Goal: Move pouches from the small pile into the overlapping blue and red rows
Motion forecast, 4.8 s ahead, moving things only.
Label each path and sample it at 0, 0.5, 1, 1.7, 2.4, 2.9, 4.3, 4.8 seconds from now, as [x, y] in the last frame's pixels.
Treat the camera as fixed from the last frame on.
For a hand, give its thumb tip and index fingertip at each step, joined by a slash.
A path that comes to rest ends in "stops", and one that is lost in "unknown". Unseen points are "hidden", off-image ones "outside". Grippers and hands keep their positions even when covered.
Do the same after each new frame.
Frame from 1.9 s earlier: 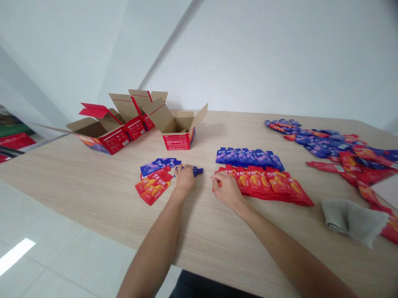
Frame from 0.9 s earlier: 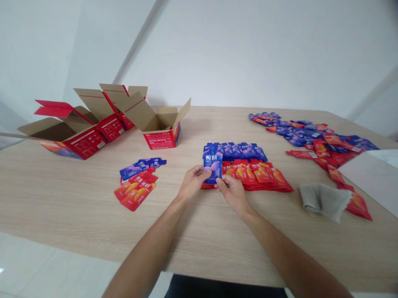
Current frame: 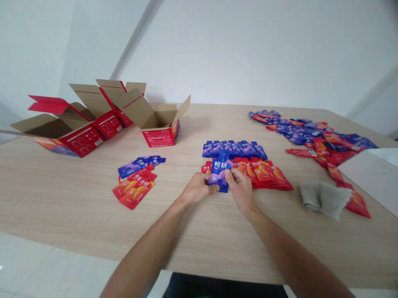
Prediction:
blue pouch: [220, 172] [212, 183] [208, 182] [245, 144] [241, 148] [240, 148] hidden hidden
blue pouch: [131, 168] [131, 168] [131, 168] [131, 168] [131, 168] [131, 168] [157, 177] [171, 165]
blue pouch: [153, 161] [153, 161] [153, 161] [153, 161] [153, 161] [153, 161] [168, 166] [168, 165]
red pouch: [141, 174] [141, 174] [141, 174] [141, 174] [141, 174] [141, 174] [155, 185] [163, 179]
red pouch: [127, 186] [127, 186] [127, 186] [127, 186] [127, 186] [127, 186] [154, 195] [159, 194]
red pouch: [136, 195] [136, 195] [136, 195] [136, 195] [136, 195] [136, 195] [168, 205] [170, 206]
left hand: [220, 189]/[216, 191] [214, 171]/[209, 177] [207, 166]/[204, 173] [207, 172]/[210, 171] [208, 174]/[211, 175] [205, 176]/[210, 177] [178, 172]/[176, 163] [174, 167]/[177, 165]
right hand: [226, 171]/[225, 180] [219, 175]/[220, 187] [213, 180]/[213, 185] [250, 142]/[252, 140] [246, 145]/[248, 146] [243, 145]/[243, 145] [189, 179]/[186, 182] [205, 176]/[202, 180]

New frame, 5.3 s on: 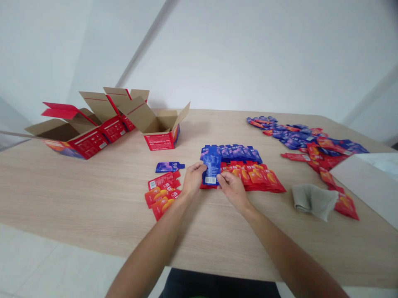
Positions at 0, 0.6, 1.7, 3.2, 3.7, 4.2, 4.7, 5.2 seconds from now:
blue pouch: [212, 166] [214, 166] [216, 174] hidden [228, 151] [225, 152] [224, 154] hidden
left hand: [208, 165]/[209, 169] [220, 182]/[219, 184] [212, 171]/[218, 180] [210, 175]/[213, 176] [213, 177]/[215, 178] [210, 177]/[213, 179] [210, 177]/[213, 178] [185, 170]/[190, 167]
right hand: [217, 175]/[217, 182] [218, 181]/[221, 189] [227, 173]/[225, 175] unknown

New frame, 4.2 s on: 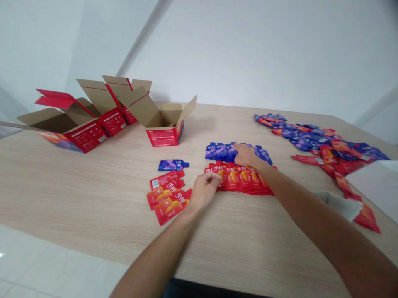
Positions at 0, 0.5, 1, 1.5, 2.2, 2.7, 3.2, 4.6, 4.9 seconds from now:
blue pouch: [172, 165] [172, 165] [172, 165] [175, 165] [216, 169] [214, 173] [225, 165] [218, 174] [234, 149]
left hand: [219, 180]/[222, 181] [219, 179]/[222, 181] [191, 169]/[195, 166] [180, 165]/[179, 160] [211, 162]/[206, 167] [209, 170]/[209, 170] [228, 178]/[223, 178] [206, 163]/[208, 167] [209, 169]/[209, 168]
right hand: [238, 157]/[232, 149] [236, 160]/[233, 154] [227, 166]/[221, 164] [220, 187]/[211, 183] [227, 178]/[223, 188] [235, 176]/[226, 185] [228, 180]/[225, 185] [228, 180]/[225, 182] [237, 152]/[240, 149]

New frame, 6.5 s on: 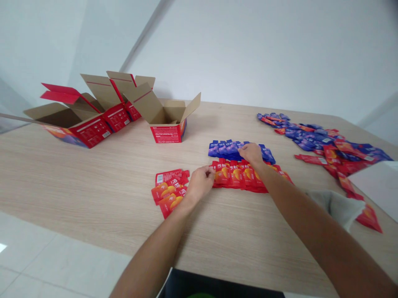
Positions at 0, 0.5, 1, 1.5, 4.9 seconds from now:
blue pouch: [234, 150] [230, 146] [228, 143] [225, 148] [248, 146]
red pouch: [172, 177] [172, 177] [172, 177] [172, 177] [177, 168]
left hand: [211, 175]/[216, 175] [185, 174]/[185, 171] [187, 173]/[189, 170] [194, 172]/[193, 170] [177, 163]/[178, 164]
right hand: [239, 150]/[241, 152] [239, 166]/[236, 167] [232, 141]/[234, 142] [220, 140]/[229, 135] [248, 137]/[250, 140]

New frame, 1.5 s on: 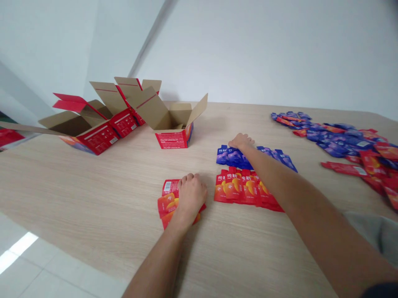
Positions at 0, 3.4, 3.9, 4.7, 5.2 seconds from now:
blue pouch: [236, 154] [263, 152] hidden hidden hidden
red pouch: [177, 186] [182, 179] [189, 168] [213, 178] [226, 196]
left hand: [201, 184]/[200, 181] [182, 174]/[183, 174] [184, 167]/[188, 164] [208, 173]/[205, 172] [222, 177]/[220, 187]
right hand: [230, 144]/[239, 138] [263, 142]/[265, 145] unknown

